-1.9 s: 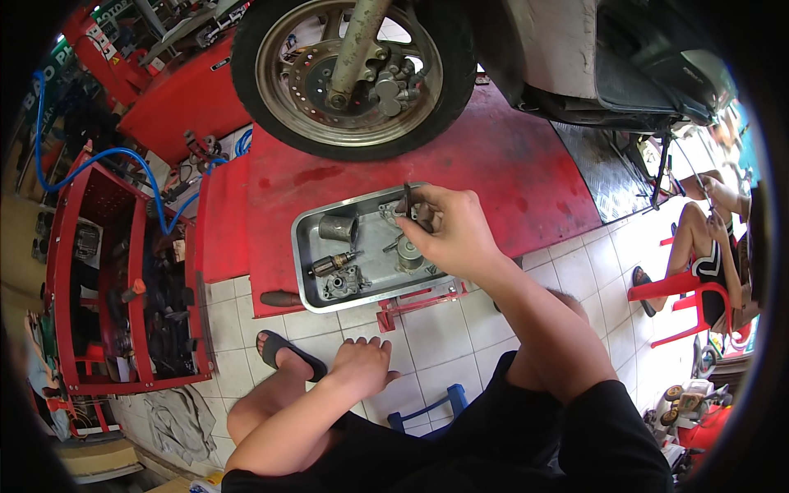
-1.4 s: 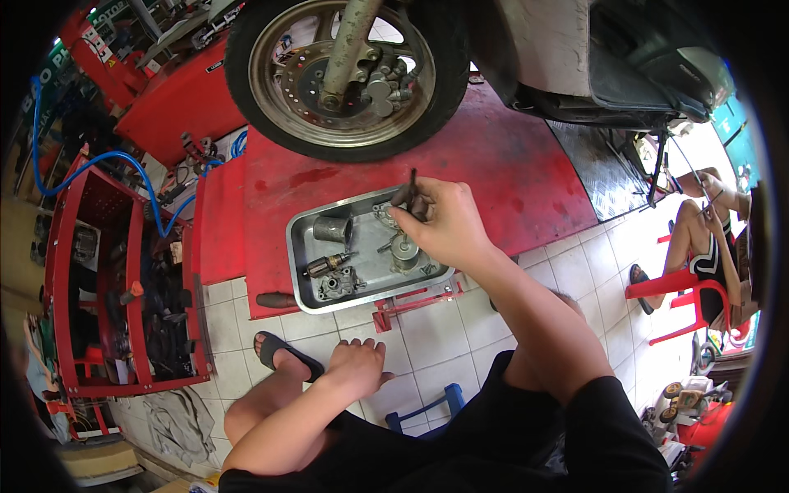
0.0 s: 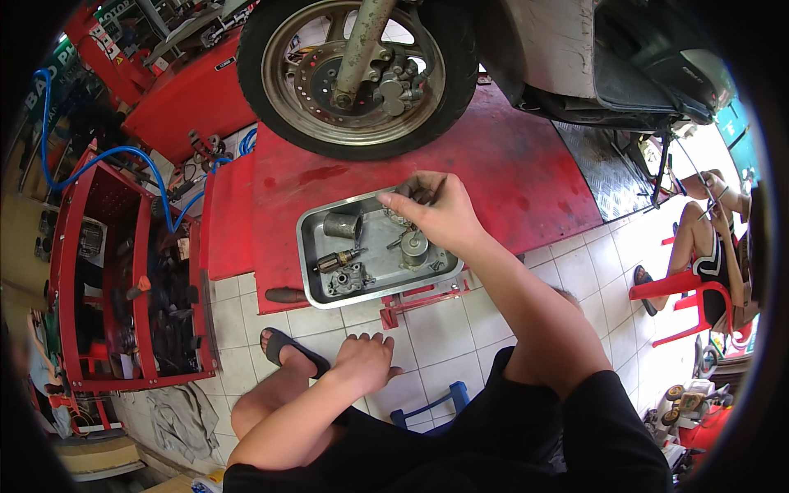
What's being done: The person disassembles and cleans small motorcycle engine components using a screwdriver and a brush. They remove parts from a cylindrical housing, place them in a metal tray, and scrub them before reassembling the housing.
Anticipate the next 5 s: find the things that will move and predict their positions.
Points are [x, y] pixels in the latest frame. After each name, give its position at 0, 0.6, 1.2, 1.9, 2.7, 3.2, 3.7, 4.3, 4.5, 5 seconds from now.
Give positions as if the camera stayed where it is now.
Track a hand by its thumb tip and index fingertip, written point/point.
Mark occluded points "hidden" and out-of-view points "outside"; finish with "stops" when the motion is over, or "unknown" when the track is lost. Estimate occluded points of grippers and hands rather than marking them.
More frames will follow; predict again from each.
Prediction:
black T-handle socket wrench: [425, 205] [412, 207] [406, 205] [432, 191] [402, 192] [401, 198] [417, 195] [420, 189] [415, 197] [418, 189]
right hand: [383, 201]/[401, 205] [376, 211]/[399, 212] [375, 215]/[397, 212] [397, 171]/[423, 206] [364, 198]/[385, 210] [369, 210]/[396, 209] [369, 202]/[398, 205] [378, 195]/[404, 203] [381, 205]/[406, 209] [378, 203]/[407, 208]

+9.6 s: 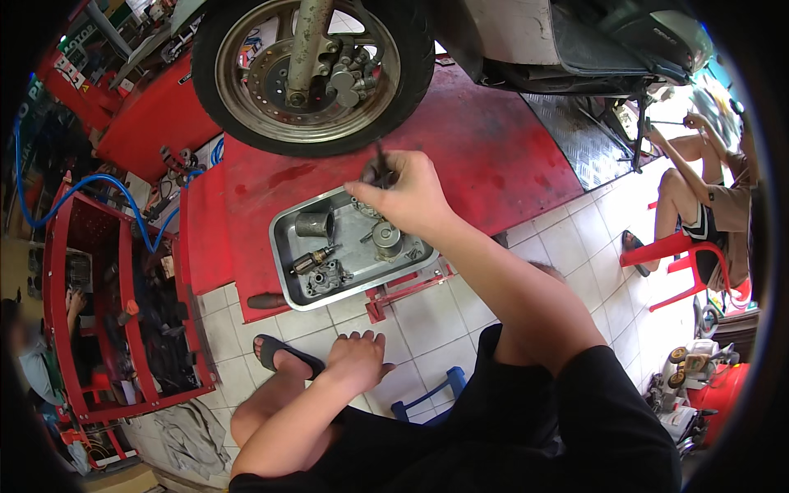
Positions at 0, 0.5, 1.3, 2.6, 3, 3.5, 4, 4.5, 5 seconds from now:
black T-handle socket wrench: [382, 173] [401, 174] [386, 196] [396, 177] [383, 179] [394, 180] [409, 181] [400, 183] [402, 197]
right hand: [354, 189]/[372, 187] [355, 185]/[374, 183] [362, 200]/[377, 194] [356, 184]/[374, 182] [361, 196]/[375, 192] [362, 196]/[371, 192] [367, 195]/[377, 191] [366, 192]/[383, 190] [374, 202]/[384, 195]

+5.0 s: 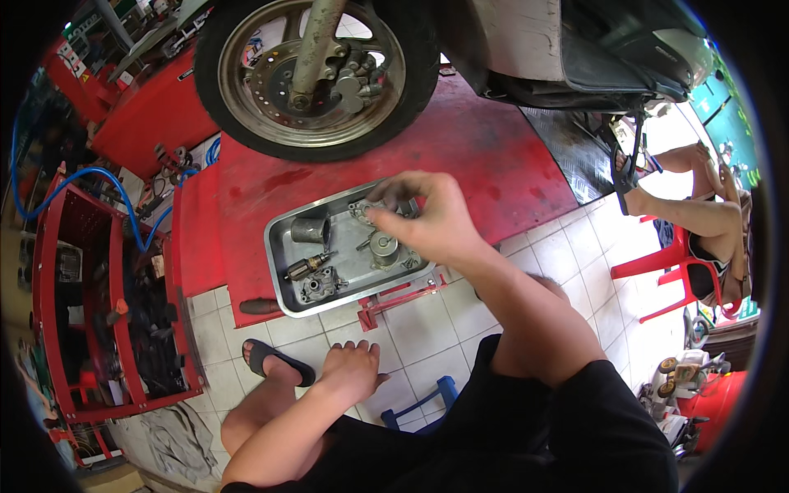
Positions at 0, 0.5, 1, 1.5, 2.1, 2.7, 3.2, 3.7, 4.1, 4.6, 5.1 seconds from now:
black T-handle socket wrench: [403, 206] [386, 205] [413, 190] [406, 205] [397, 215] [398, 201] [380, 202] [383, 211] [404, 194] [408, 208] [410, 223]
left hand: [386, 378]/[367, 355] [384, 378]/[366, 354] [384, 377]/[365, 355] [385, 378]/[366, 356] [384, 380]/[366, 356] [384, 377]/[366, 354] [385, 379]/[367, 354] [382, 373]/[368, 347] [341, 318]/[320, 292] [348, 328]/[328, 309] [353, 347]/[333, 327]
right hand: [375, 210]/[385, 203] [365, 211]/[375, 205] [370, 198]/[383, 196] [376, 206]/[388, 202] [365, 219]/[380, 211] [369, 212]/[377, 202] [362, 210]/[373, 202] [360, 214]/[371, 202] [366, 199]/[379, 191] [394, 175]/[403, 170] [398, 178]/[409, 170]

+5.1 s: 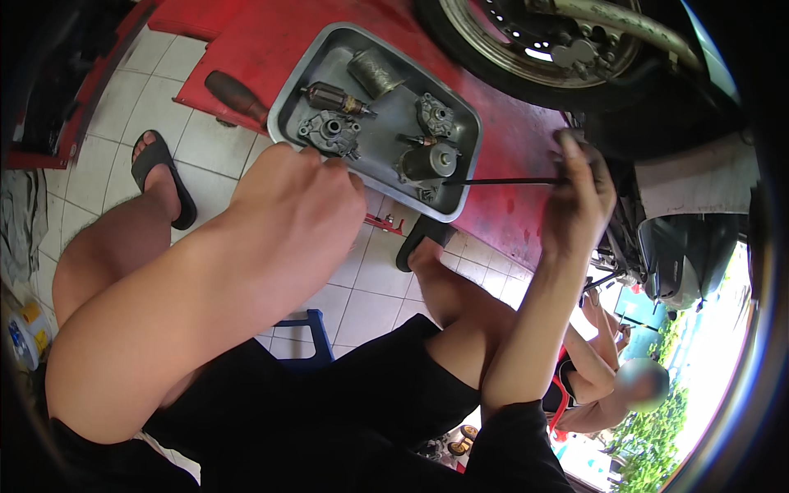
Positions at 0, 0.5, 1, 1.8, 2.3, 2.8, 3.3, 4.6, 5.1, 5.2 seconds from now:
black T-handle socket wrench: [512, 181] [378, 163] [398, 99] [540, 147] [586, 147] [546, 163] [500, 118] [481, 153] [540, 184] [560, 204]
cylindrical metal motor housing: [376, 73] [376, 73] [376, 73] [376, 73] [376, 73] [376, 73] [376, 73] [347, 88] [399, 91] [427, 89]
motor armature with copper windings: [334, 99] [334, 99] [334, 99] [334, 99] [334, 99] hidden hidden hidden [493, 161] [514, 166]
left hand: [325, 243]/[323, 200] [324, 239]/[314, 193] [318, 225]/[308, 167] [388, 164]/[413, 122] [378, 148]/[423, 133] [278, 104]/[313, 72] [282, 100]/[300, 76] [325, 96]/[365, 71] [387, 128]/[402, 73] [422, 135]/[437, 67]
right hand: [555, 148]/[563, 153] [404, 186]/[410, 155] [409, 133]/[415, 121] [524, 175]/[523, 156] [564, 200]/[579, 154] [527, 190]/[517, 174] [484, 168]/[463, 151] [494, 185]/[487, 193] [538, 185]/[527, 186] [561, 189]/[541, 203]

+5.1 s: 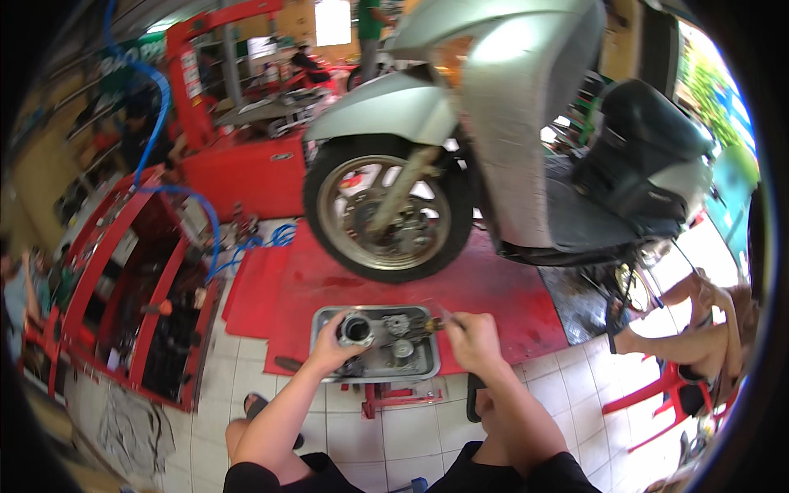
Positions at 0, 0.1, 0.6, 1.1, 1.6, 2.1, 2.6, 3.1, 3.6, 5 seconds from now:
black T-handle socket wrench: [449, 319] [466, 319] [458, 331] [363, 404] [368, 403] [371, 411] [380, 393] [363, 417] [345, 428] [333, 353]
cylindrical metal motor housing: [355, 330] [329, 336] [321, 365] [317, 362] [319, 359] [344, 373] [344, 372] [350, 378] [350, 376] [248, 352]
motor armature with copper windings: [425, 327] [429, 323] [369, 346] [342, 369] [349, 367] [365, 378] [367, 378] [363, 389] [357, 389] [276, 333]
left hand: [367, 348]/[359, 317] [368, 346]/[357, 312] [367, 383]/[363, 361] [360, 383]/[351, 360] [357, 372]/[349, 352] [378, 388]/[374, 363] [384, 383]/[377, 364] [376, 387]/[372, 375] [375, 392]/[373, 377] [299, 337]/[291, 331]
right hand: [443, 323]/[446, 325] [456, 313]/[456, 329] [415, 331]/[426, 357] [363, 373]/[385, 379] [371, 374]/[390, 379] [376, 384]/[398, 389] [376, 373]/[392, 382] [368, 387]/[381, 393] [362, 389]/[380, 392] [352, 371]/[361, 359]

